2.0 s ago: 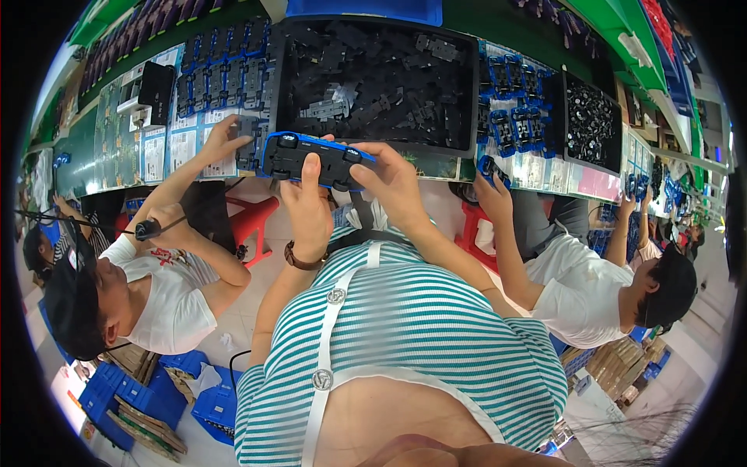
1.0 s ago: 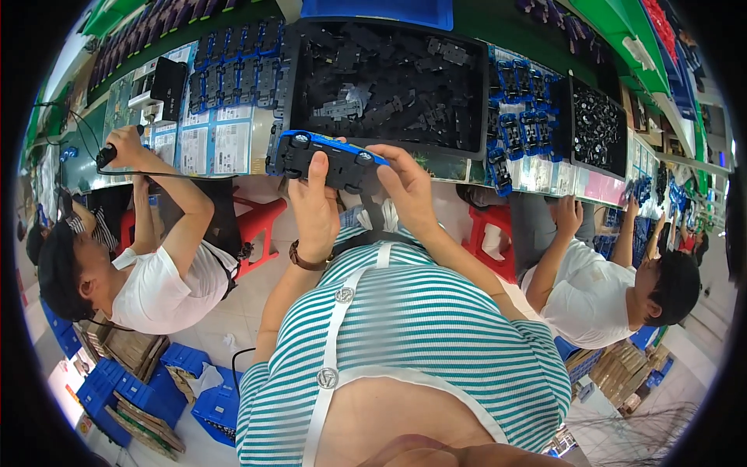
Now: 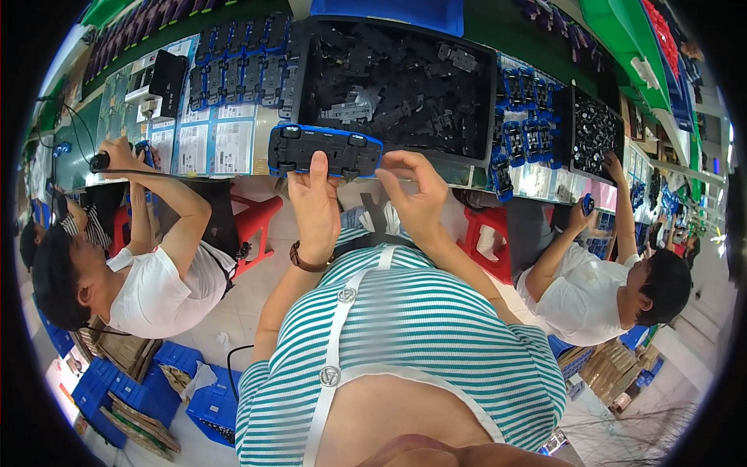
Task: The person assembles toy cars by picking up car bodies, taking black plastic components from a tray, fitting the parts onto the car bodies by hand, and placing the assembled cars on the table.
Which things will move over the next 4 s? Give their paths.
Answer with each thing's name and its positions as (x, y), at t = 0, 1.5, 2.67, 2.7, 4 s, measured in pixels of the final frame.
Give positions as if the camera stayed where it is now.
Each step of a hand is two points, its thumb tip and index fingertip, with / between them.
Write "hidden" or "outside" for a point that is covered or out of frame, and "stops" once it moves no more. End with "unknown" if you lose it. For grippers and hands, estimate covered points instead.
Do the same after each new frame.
blue toy car with black underside: (326, 152) (257, 136) (263, 139) stops
blue toy car body: (502, 179) (502, 179) (348, 152) (347, 153) (321, 172)
left hand: (316, 156)/(310, 145) (254, 133)/(249, 135) (333, 142)/(348, 137) (328, 143)/(344, 137) (295, 165)/(317, 153)
right hand: (379, 173)/(390, 155) (466, 217)/(477, 220) (405, 123)/(410, 101) (406, 121)/(410, 99) (428, 114)/(428, 117)

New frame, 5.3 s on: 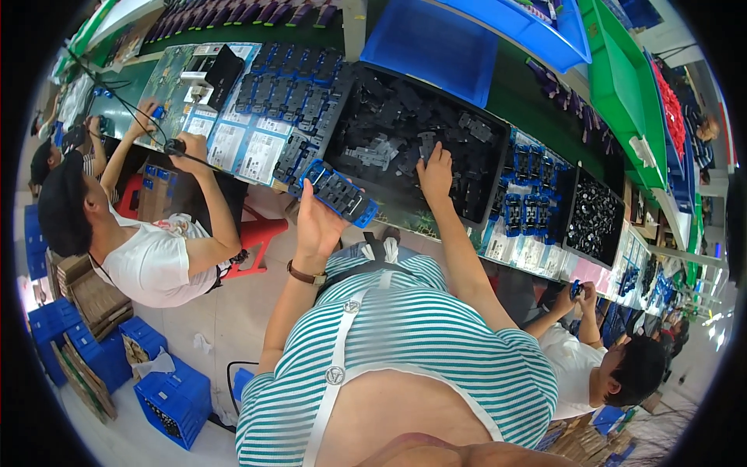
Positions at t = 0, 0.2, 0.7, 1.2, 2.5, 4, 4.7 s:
blue toy car body: (340, 194) (337, 192) (339, 183) (342, 203) (340, 180) (358, 191) (345, 188)
black plastic chassis plate: (427, 147) (441, 151) (353, 179) (420, 179) (335, 182) (360, 197) (347, 192)
left hand: (303, 181)/(335, 173) (302, 181)/(335, 172) (304, 177)/(339, 164) (302, 212)/(332, 173) (332, 183)/(331, 164) (354, 187)/(337, 164) (337, 180)/(322, 160)
right hand: (421, 162)/(440, 143) (431, 159)/(452, 143) (355, 205)/(367, 162) (406, 211)/(419, 163) (352, 214)/(352, 159) (379, 208)/(383, 178) (379, 207)/(384, 179)

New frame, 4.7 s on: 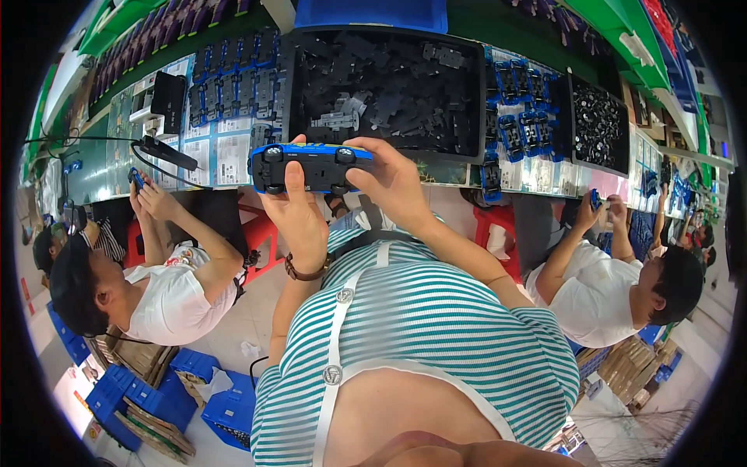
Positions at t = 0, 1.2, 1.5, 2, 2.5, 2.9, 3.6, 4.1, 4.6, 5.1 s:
blue toy car body: (312, 167) (314, 156) (240, 148) (233, 143) (239, 146) stops
black plastic chassis plate: (312, 173) (312, 160) (240, 148) (233, 143) (239, 146) stops
blue toy car body: (491, 181) (491, 181) (491, 181) (491, 181) (500, 180) (435, 153) (316, 169) (305, 166) (311, 158) (318, 155)
black plastic chassis plate: hidden hidden hidden hidden hidden hidden hidden (405, 107) (394, 106) (321, 155)
left hand: (292, 167)/(273, 149) (307, 171)/(293, 152) (237, 159)/(227, 150) (234, 142)/(232, 142) (235, 123)/(225, 116) (387, 147)/(410, 146) (278, 163)/(307, 148) (268, 164)/(298, 143) (269, 158)/(303, 136) (267, 164)/(316, 134)
right hand: (350, 178)/(347, 146) (337, 176)/(339, 150) (346, 181)/(344, 152) (475, 183)/(483, 175) (491, 191)/(517, 178) (432, 178)/(459, 143) (396, 101)/(390, 93) (404, 121)/(411, 93) (395, 125)/(405, 86) (333, 183)/(335, 134)

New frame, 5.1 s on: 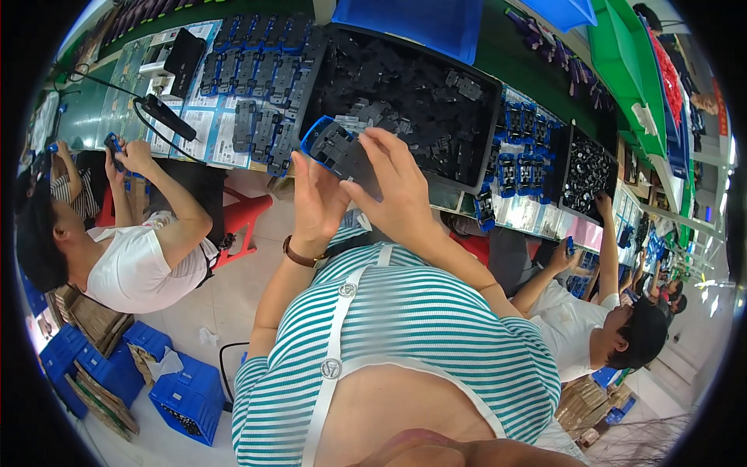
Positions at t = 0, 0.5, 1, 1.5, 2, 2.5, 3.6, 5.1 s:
blue toy car body: (342, 155) (326, 156) (333, 164) (329, 168) (331, 159) (269, 130) hidden hidden
black plastic chassis plate: (345, 156) (328, 157) (329, 166) (325, 168) (329, 161) (269, 131) hidden hidden
blue toy car body: (484, 210) (484, 210) (484, 210) (484, 210) (484, 210) (484, 210) (486, 206) (359, 162)
left hand: (286, 152)/(339, 134) (323, 155)/(325, 137) (317, 160)/(318, 136) (310, 162)/(310, 137) (302, 152)/(313, 133) (263, 132)/(265, 129) (314, 114)/(309, 103) (324, 148)/(349, 139)
right hand: (350, 186)/(365, 139) (343, 187)/(357, 133) (362, 177)/(360, 157) (354, 185)/(357, 159) (358, 185)/(359, 155) (344, 172)/(354, 137) (472, 215)/(494, 208) (421, 146)/(442, 109)

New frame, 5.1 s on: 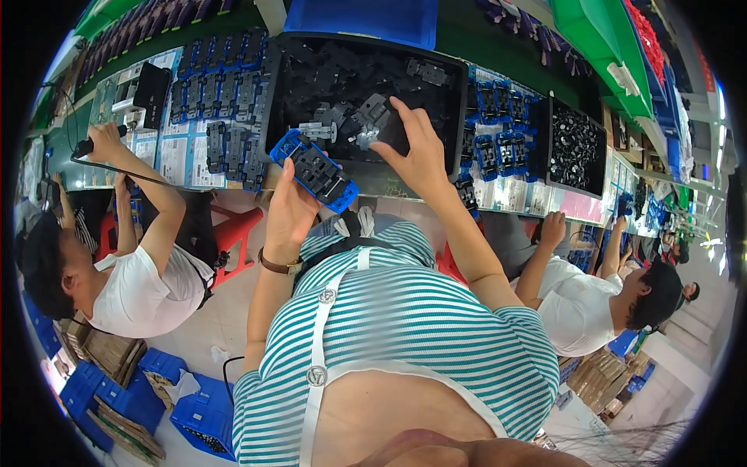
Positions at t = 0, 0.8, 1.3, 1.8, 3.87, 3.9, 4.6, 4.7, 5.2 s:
blue toy car body: (314, 170) (312, 182) (295, 187) (303, 185) (298, 175) (298, 175) (291, 174) (286, 172) (272, 176)
black plastic chassis plate: hidden hidden (394, 109) (396, 112) (300, 173) (300, 172) (291, 173) (286, 171) (278, 175)
left hand: (282, 161)/(308, 147) (283, 158)/(316, 153) (264, 172)/(292, 163) (270, 168)/(303, 156) (285, 169)/(286, 148) (286, 169)/(284, 148) (269, 170)/(271, 150) (262, 169)/(271, 149) (260, 177)/(258, 159)
right hand: (380, 143)/(394, 102) (394, 144)/(356, 132) (390, 122)/(396, 99) (385, 118)/(393, 112) (325, 189)/(326, 161) (324, 191)/(325, 164) (323, 191)/(320, 165) (325, 186)/(322, 161) (321, 180)/(313, 162)

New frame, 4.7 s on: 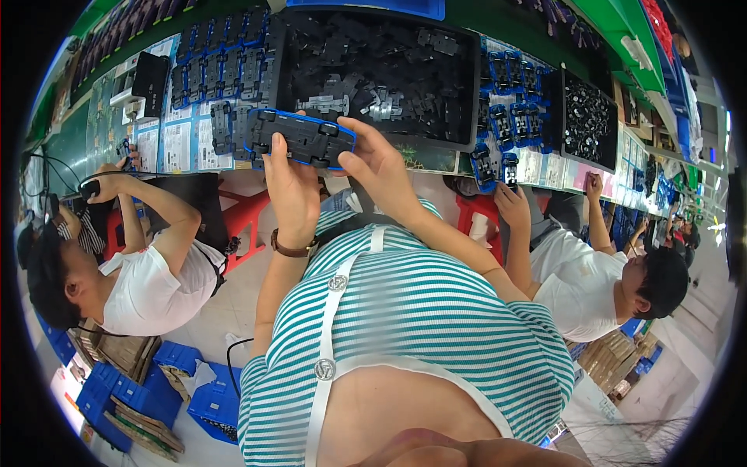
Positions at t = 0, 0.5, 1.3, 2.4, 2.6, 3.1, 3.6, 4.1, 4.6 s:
blue toy car body: (301, 139) (293, 143) (200, 130) hidden hidden hidden hidden hidden hidden
black plastic chassis plate: (300, 140) (291, 145) (200, 130) hidden hidden hidden hidden hidden hidden
blue toy car body: (482, 168) (482, 168) (482, 168) (474, 165) (476, 162) (475, 144) (368, 124) (356, 134) hidden
black plastic chassis plate: (437, 41) (437, 41) (437, 41) (437, 41) (437, 41) (437, 41) (443, 52) (452, 68) (433, 67)
left hand: (274, 140)/(282, 119) (272, 148)/(269, 130) (199, 130)/(187, 127) (337, 89)/(333, 78) (353, 96)/(349, 86) (431, 139)/(437, 131) (332, 112)/(365, 101) (313, 123)/(352, 108) unknown
right hand: (343, 154)/(337, 129) (339, 147)/(329, 130) (329, 165)/(329, 147) (460, 177)/(482, 180) (465, 174)/(487, 174) (469, 175)/(496, 162) (455, 86)/(469, 79) (472, 81)/(462, 79) (464, 100)/(449, 93)

